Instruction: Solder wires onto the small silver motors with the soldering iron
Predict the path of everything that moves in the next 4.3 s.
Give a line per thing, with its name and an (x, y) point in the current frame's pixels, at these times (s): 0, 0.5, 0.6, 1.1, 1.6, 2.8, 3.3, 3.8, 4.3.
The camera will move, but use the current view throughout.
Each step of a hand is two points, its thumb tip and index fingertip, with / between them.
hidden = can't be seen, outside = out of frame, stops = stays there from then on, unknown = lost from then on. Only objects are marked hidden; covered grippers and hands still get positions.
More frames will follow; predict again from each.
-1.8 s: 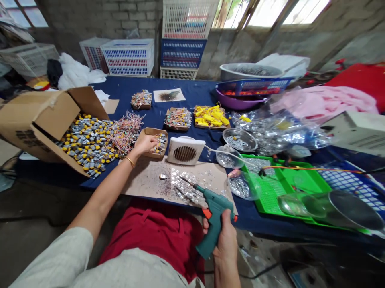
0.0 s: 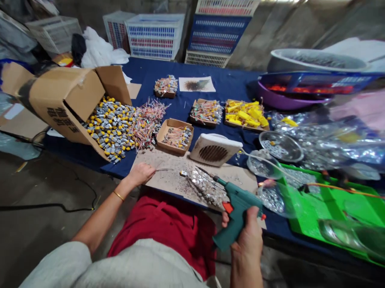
green soldering gun: (238, 206) (238, 214) (239, 213) (259, 228) (252, 249) (231, 230) (254, 250) (257, 248) (257, 247)
thin red and white wire lead: (161, 170) (162, 171) (164, 170) (173, 181) (189, 210) (191, 211) (191, 211) (191, 211) (189, 207)
left hand: (155, 172)/(155, 174) (159, 165)/(158, 166) (159, 164)/(160, 166) (179, 178)/(178, 178) (192, 195)/(190, 200) (190, 194)/(189, 198) (190, 195)/(189, 198) (190, 196)/(189, 199) (188, 194)/(186, 196)
right hand: (253, 204)/(232, 203) (253, 210)/(228, 211) (255, 210)/(229, 211) (262, 227)/(246, 233) (249, 252)/(248, 273) (225, 232)/(224, 237) (250, 247)/(244, 267) (253, 247)/(247, 266) (255, 248)/(247, 265)

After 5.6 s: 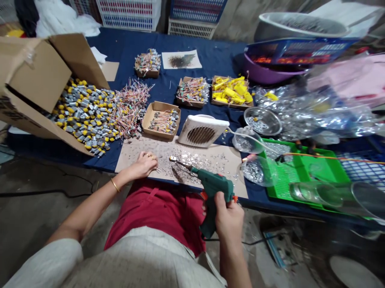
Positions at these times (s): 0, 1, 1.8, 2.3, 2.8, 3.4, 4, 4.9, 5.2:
green soldering gun: (213, 190) (213, 190) (180, 158) (187, 161) (191, 164) (251, 212) (240, 224) (235, 226) (234, 225)
thin red and white wire lead: hidden hidden hidden (166, 164) (170, 170) (174, 186) (188, 191) (189, 194) (189, 194)
left hand: (156, 167)/(156, 169) (156, 166)/(155, 169) (163, 161)/(163, 161) (169, 167)/(167, 165) (174, 173)/(172, 172) (184, 176)/(180, 177) (187, 184)/(186, 186) stops
right hand: (215, 189)/(209, 203) (216, 189)/(208, 200) (192, 155)/(177, 152) (201, 156)/(187, 152) (209, 162)/(189, 155) (268, 212)/(236, 210) (241, 228)/(234, 247) (235, 233)/(231, 248) (234, 231)/(230, 245)

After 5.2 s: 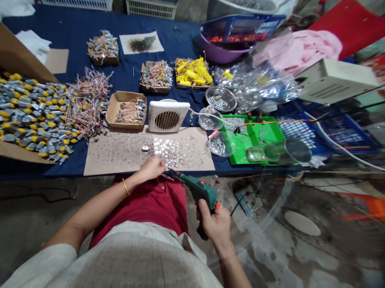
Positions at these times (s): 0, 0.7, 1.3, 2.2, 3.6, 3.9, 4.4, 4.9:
green soldering gun: (202, 194) (191, 188) (199, 193) (200, 193) (168, 148) (171, 147) (178, 154) (179, 156)
thin red and white wire lead: (165, 176) (165, 176) (165, 176) (165, 176) (137, 151) (143, 153) (140, 152) (139, 151)
left hand: (164, 168)/(164, 171) (163, 167)/(163, 171) (163, 168)/(164, 172) (164, 168)/(164, 171) (141, 149)/(138, 151) (149, 156)/(146, 154) (138, 155)/(139, 157) (137, 152)/(138, 156)
right hand: (200, 198)/(200, 211) (185, 195)/(184, 191) (194, 199)/(194, 204) (195, 198)/(196, 204) (178, 141)/(167, 139) (181, 142)/(169, 140) (183, 151)/(173, 155) (180, 157)/(182, 175)

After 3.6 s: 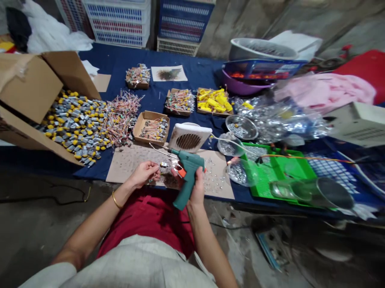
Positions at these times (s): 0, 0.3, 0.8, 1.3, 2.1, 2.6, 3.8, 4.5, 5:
green soldering gun: (189, 170) (192, 169) (200, 177) (200, 179) (192, 184) (191, 183) (185, 187) (192, 186) (194, 188)
left hand: (162, 165)/(158, 167) (169, 174)/(165, 171) (157, 171)/(157, 173) (156, 168)/(156, 171) stops
right hand: (200, 164)/(189, 161) (203, 166)/(190, 162) (205, 175)/(193, 177) (202, 181)/(201, 200) (191, 189)/(192, 203) (189, 189)/(191, 201) (183, 195)/(180, 186) (190, 195)/(189, 196) (192, 196)/(191, 198)

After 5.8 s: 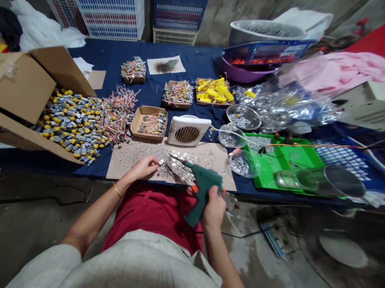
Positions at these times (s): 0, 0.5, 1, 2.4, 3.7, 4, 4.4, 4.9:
green soldering gun: (204, 185) (179, 165) (179, 163) (189, 169) (175, 166) (188, 167) (208, 184) (215, 190)
right hand: (210, 182)/(197, 189) (189, 158)/(177, 158) (190, 158)/(178, 158) (188, 172)/(196, 189) (172, 174)/(182, 181) (186, 172)/(195, 184) (211, 184)/(208, 200) (222, 190)/(211, 201)

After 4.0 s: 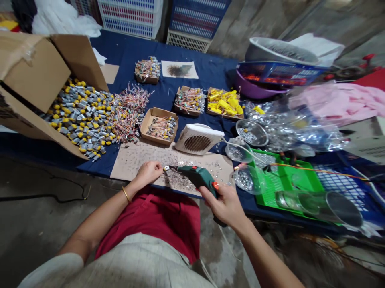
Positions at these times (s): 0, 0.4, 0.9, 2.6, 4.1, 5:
green soldering gun: (200, 179) (218, 198) (223, 206) (219, 227) outside outside
left hand: (160, 169)/(161, 172) (160, 169)/(160, 172) (159, 170)/(159, 172) (220, 283)/(206, 268) outside outside
right hand: (199, 185)/(206, 198) (222, 200)/(215, 214) (232, 207)/(217, 215) unknown

